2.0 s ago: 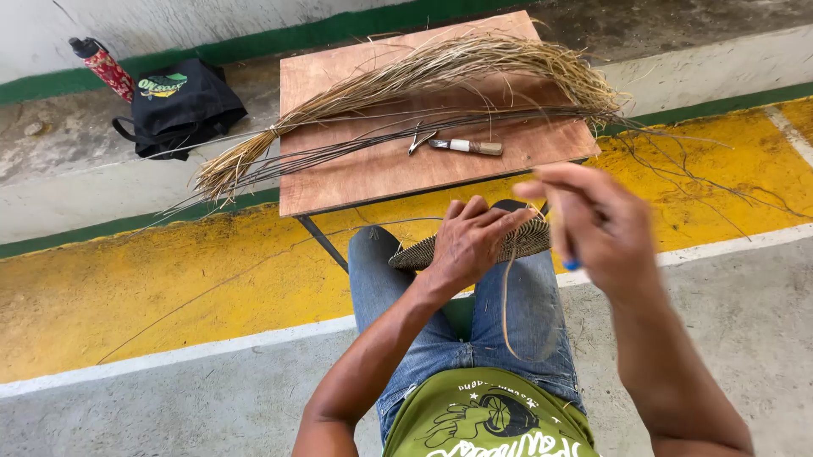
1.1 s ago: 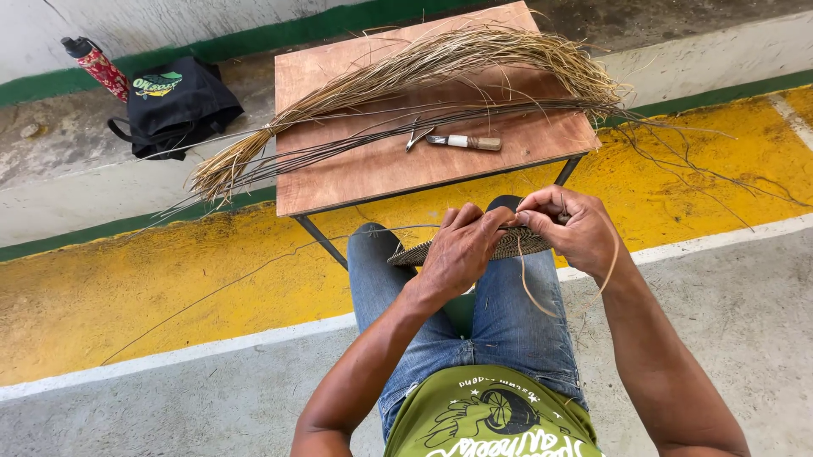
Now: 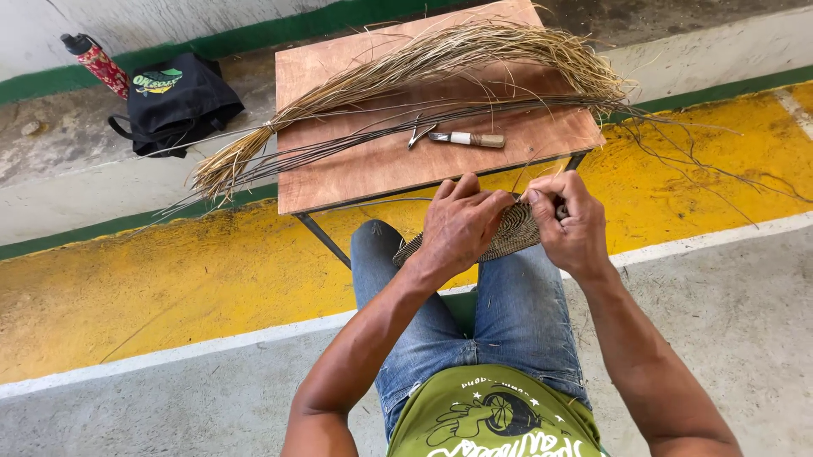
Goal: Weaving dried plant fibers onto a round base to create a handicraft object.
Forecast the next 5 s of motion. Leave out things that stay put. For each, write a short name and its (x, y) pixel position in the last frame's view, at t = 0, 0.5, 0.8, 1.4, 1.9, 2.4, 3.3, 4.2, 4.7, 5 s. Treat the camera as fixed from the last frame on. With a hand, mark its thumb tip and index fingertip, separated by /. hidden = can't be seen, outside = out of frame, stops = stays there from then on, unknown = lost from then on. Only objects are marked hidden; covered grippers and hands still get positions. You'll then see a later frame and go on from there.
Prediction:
blue-handled awl: (561, 212) (567, 213) (559, 234) (592, 249) (602, 246) (561, 209) hidden hidden hidden (568, 200)
pale fiber strand: (559, 171) (521, 157) (579, 161) (687, 132) (641, 99) (660, 117) (562, 165) (524, 166) (517, 230) (554, 222)
left hand: (503, 216)/(511, 202) (498, 214)/(523, 193) (509, 209)/(531, 186) (512, 211)/(536, 189) (505, 214)/(522, 195) (516, 208)/(520, 199) (505, 207)/(528, 183) (508, 199)/(528, 183) (514, 228)/(532, 208) (512, 227)/(518, 202)
right hand: (534, 191)/(540, 188) (517, 185)/(523, 184) (533, 208)/(537, 196) (596, 202)/(603, 193) (595, 192)/(596, 179) (536, 190)/(542, 186) (519, 202)/(526, 192) (702, 218)/(702, 223) (516, 183)/(511, 176) (529, 195)/(527, 189)

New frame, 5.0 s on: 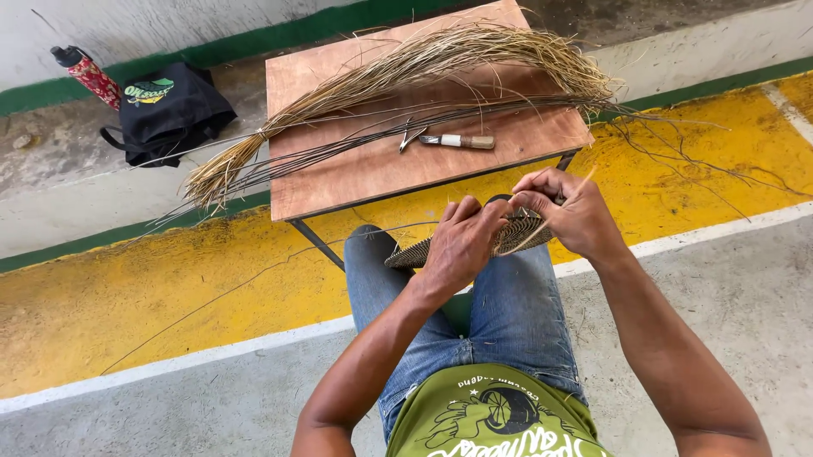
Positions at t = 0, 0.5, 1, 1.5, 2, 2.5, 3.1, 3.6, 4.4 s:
blue-handled awl: (559, 202) (557, 210) (552, 213) (544, 218) (547, 216) (607, 228) (561, 240) (559, 239) (553, 227)
pale fiber strand: (546, 225) (539, 280) (629, 272) (521, 267) (509, 255) (533, 248) (517, 263) (517, 227) (556, 240)
left hand: (504, 230)/(509, 206) (502, 241)/(509, 215) (514, 242)/(503, 228) (513, 245)/(505, 233) (510, 246)/(501, 234) (507, 224)/(495, 217) (481, 233)/(484, 225) (483, 222)/(490, 206) (504, 233)/(506, 219)
right hand: (520, 199)/(518, 193) (520, 210)/(518, 204) (518, 213)/(513, 209) (514, 228)/(513, 225) (513, 227)/(512, 231) (605, 161)/(608, 152) (526, 235)/(517, 224) (524, 236)/(509, 225) (528, 212)/(532, 205)

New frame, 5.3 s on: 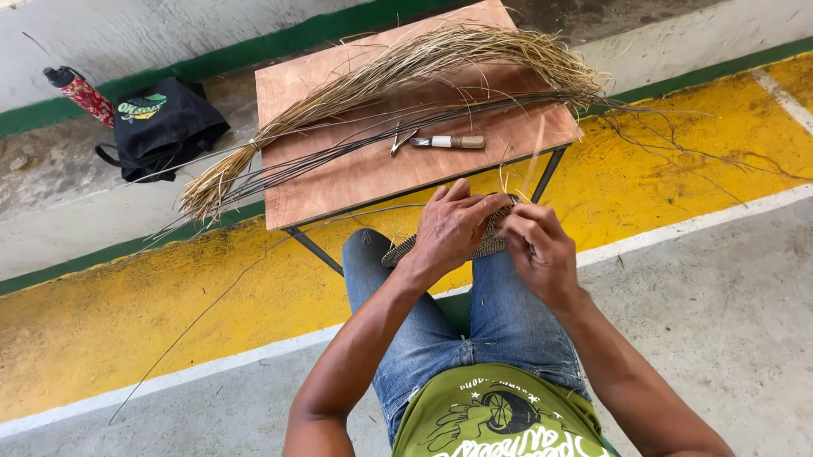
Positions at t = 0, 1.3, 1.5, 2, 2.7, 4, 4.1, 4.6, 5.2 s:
blue-handled awl: (532, 250) (550, 233) (549, 205) hidden hidden (653, 284) (731, 332) (627, 255) (559, 205)
pale fiber strand: (537, 146) (645, 144) (607, 126) (491, 141) (508, 136) (587, 246) (618, 271) (547, 203) (597, 254)
left hand: (493, 219)/(507, 198) (498, 215)/(499, 207) (502, 217)/(506, 207) (489, 200)/(506, 182) (490, 196)/(504, 180) (505, 200)/(515, 181) (503, 204)/(515, 181) (507, 234)/(523, 211) (498, 235)/(514, 200)
right hand: (501, 234)/(507, 220) (524, 211)/(518, 204) (525, 186)/(519, 184) (517, 180)/(521, 170) (516, 201)/(522, 197) (612, 219)/(608, 226) (586, 209)/(579, 210) (508, 181)/(501, 178) (525, 193)/(526, 189)

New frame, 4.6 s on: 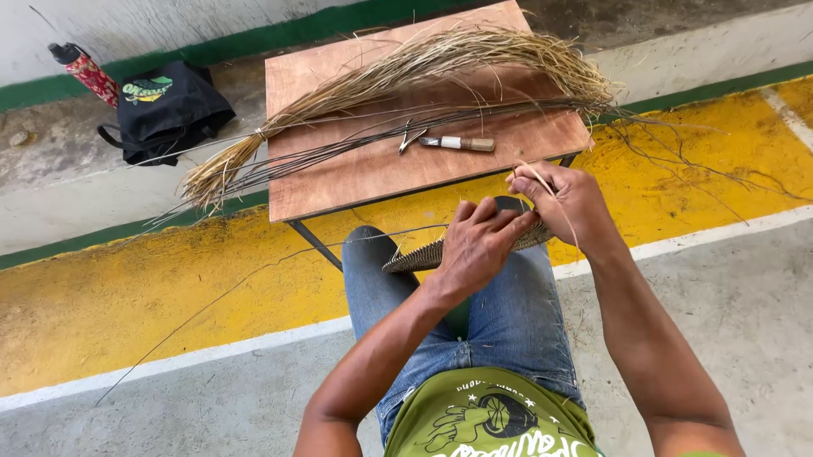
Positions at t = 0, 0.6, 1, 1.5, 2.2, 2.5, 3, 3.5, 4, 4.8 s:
blue-handled awl: (643, 262) (571, 209) (560, 215) (570, 225) (589, 241) (600, 250) (625, 271) (586, 239) (564, 221) hidden
pale fiber strand: (559, 207) (609, 260) (590, 240) (570, 158) (580, 165) (595, 181) (713, 204) (540, 205) (564, 64) (517, 141)
left hand: (518, 237)/(535, 213) (509, 237)/(527, 203) (512, 236)/(523, 213) (518, 228)/(520, 214) (509, 225)/(528, 203) (519, 226)/(530, 205) (515, 217)/(518, 193) (509, 223)/(511, 211) (515, 224)/(538, 201) (514, 215)/(530, 189)
right hand: (520, 183)/(514, 180) (538, 196)/(538, 191) (526, 216)/(526, 205) (544, 203)/(548, 201) (556, 191)/(550, 183) (541, 223)/(531, 216) (651, 247)/(631, 230) (532, 212)/(531, 205) (535, 180)/(539, 178) (559, 210)/(554, 210)

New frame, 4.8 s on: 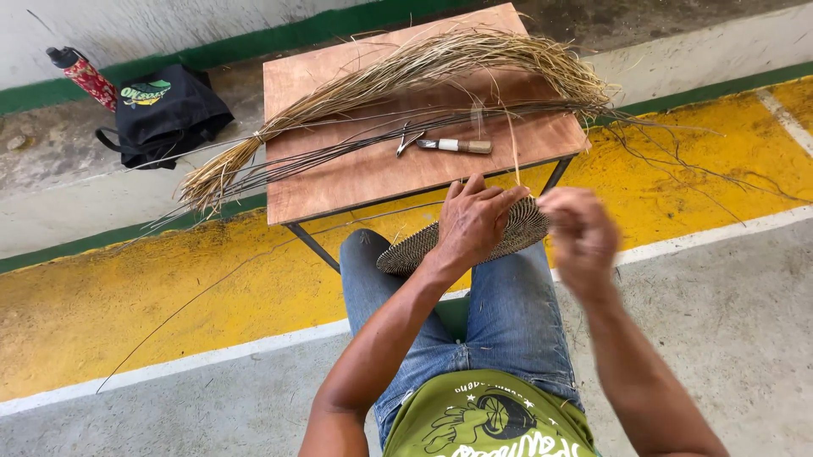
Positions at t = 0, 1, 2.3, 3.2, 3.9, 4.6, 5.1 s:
round woven base: (464, 236) (465, 245) (465, 240) (464, 236) (462, 240) (465, 241) (462, 265)
blue-handled awl: hidden (558, 206) (563, 223) (551, 235) (539, 248) (626, 273) (556, 267)
pale fiber strand: (513, 140) (520, 262) (560, 163) (526, 152) (511, 160) (652, 192) (663, 306)
left hand: (510, 213)/(526, 188) (511, 225)/(516, 205) (516, 218)/(518, 204) (507, 218)/(524, 198) (509, 221)/(523, 198) (503, 219)/(515, 201) (511, 268)/(504, 245)
right hand: (554, 207)/(550, 208) (524, 200)/(523, 196) (533, 207)/(541, 203) (535, 217)/(538, 198) (506, 232)/(512, 218) (646, 248)/(641, 233) (524, 265)/(529, 252)

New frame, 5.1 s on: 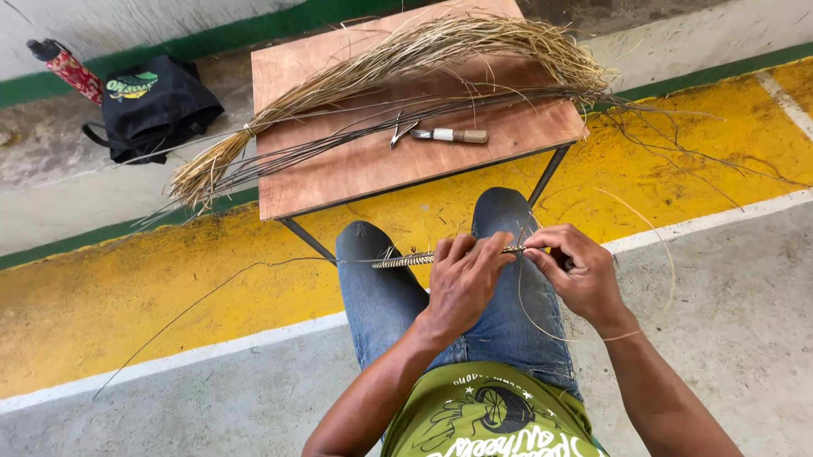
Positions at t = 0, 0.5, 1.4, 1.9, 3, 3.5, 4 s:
round woven base: (462, 255) (462, 255) (459, 234) (460, 233) (460, 226) (460, 234) (460, 236)
blue-handled awl: (559, 258) (561, 273) (547, 237) (565, 206) (764, 279) hidden hidden
pale fiber strand: (668, 298) (566, 355) (637, 241) (604, 115) (518, 165) (558, 197) (593, 227)
left hand: (512, 258)/(506, 235) (502, 273)/(489, 261) (510, 213)/(511, 204) (517, 217)/(518, 208) (509, 199)/(529, 180) (512, 221)/(534, 197) (516, 211)/(521, 195)
right hand: (526, 255)/(531, 242) (527, 269)/(534, 258) (519, 225)/(530, 205) (538, 190)/(541, 187) (600, 196)/(598, 195) (526, 177)/(521, 171) (531, 187)/(530, 182)

